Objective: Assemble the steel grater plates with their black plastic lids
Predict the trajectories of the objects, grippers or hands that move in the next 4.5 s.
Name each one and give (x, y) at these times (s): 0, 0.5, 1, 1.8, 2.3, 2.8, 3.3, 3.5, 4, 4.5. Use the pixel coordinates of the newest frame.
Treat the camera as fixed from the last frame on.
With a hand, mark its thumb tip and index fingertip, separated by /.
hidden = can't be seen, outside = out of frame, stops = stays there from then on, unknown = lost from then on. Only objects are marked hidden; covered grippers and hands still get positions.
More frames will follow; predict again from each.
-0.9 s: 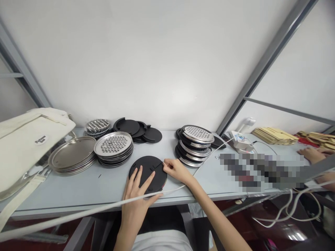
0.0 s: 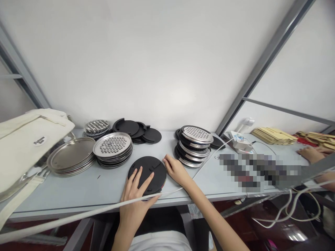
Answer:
left hand: (155, 192)/(153, 173) (157, 199)/(157, 178) (158, 198)/(157, 176) (159, 196)/(157, 175) (159, 197)/(157, 175) (159, 196)/(157, 176) (156, 193)/(155, 175) stops

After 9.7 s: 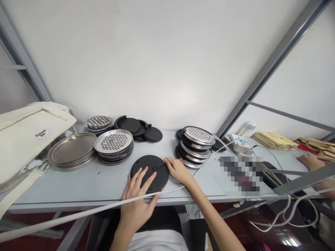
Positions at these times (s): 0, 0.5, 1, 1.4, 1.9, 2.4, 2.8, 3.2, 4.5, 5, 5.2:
left hand: (157, 191)/(156, 173) (157, 191)/(157, 173) (157, 190)/(157, 173) (157, 190)/(156, 172) (157, 190)/(156, 172) (156, 189)/(155, 172) (159, 175)/(158, 163) (159, 165)/(161, 164) stops

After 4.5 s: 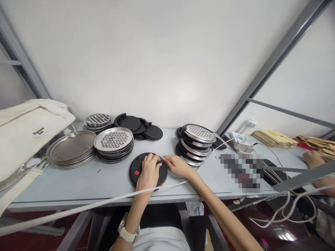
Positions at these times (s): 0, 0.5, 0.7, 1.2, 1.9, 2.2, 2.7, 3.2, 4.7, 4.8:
left hand: (159, 163)/(162, 164) (159, 163)/(162, 164) (159, 163)/(161, 164) (159, 164)/(161, 164) (160, 163)/(165, 157) stops

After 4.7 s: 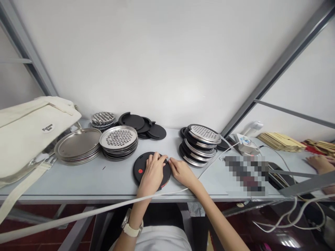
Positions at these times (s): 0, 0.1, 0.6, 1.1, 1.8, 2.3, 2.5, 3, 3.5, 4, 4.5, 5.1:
left hand: (163, 162)/(169, 158) (163, 162)/(169, 158) (163, 163)/(169, 158) (164, 163)/(169, 159) (166, 163)/(172, 156) (164, 163)/(172, 151) (164, 163)/(172, 152) (164, 163)/(171, 154) (166, 163)/(173, 162) stops

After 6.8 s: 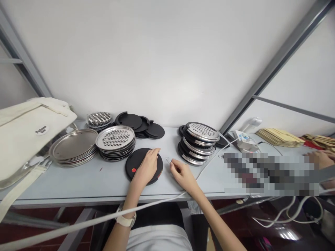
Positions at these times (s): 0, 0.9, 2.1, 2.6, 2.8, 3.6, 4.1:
round black plastic lid with red dot: (144, 167) (149, 173) stops
left hand: (156, 157)/(163, 151) (163, 164)/(168, 157) (163, 164)/(169, 158) (163, 164)/(171, 157) (163, 164)/(172, 156) (162, 164)/(171, 159) (163, 164)/(172, 159)
right hand: (171, 164)/(177, 171) (170, 164)/(172, 170) (169, 164)/(169, 169) (169, 166)/(170, 171) (169, 166)/(170, 171) (169, 164)/(167, 168) (169, 164)/(168, 169)

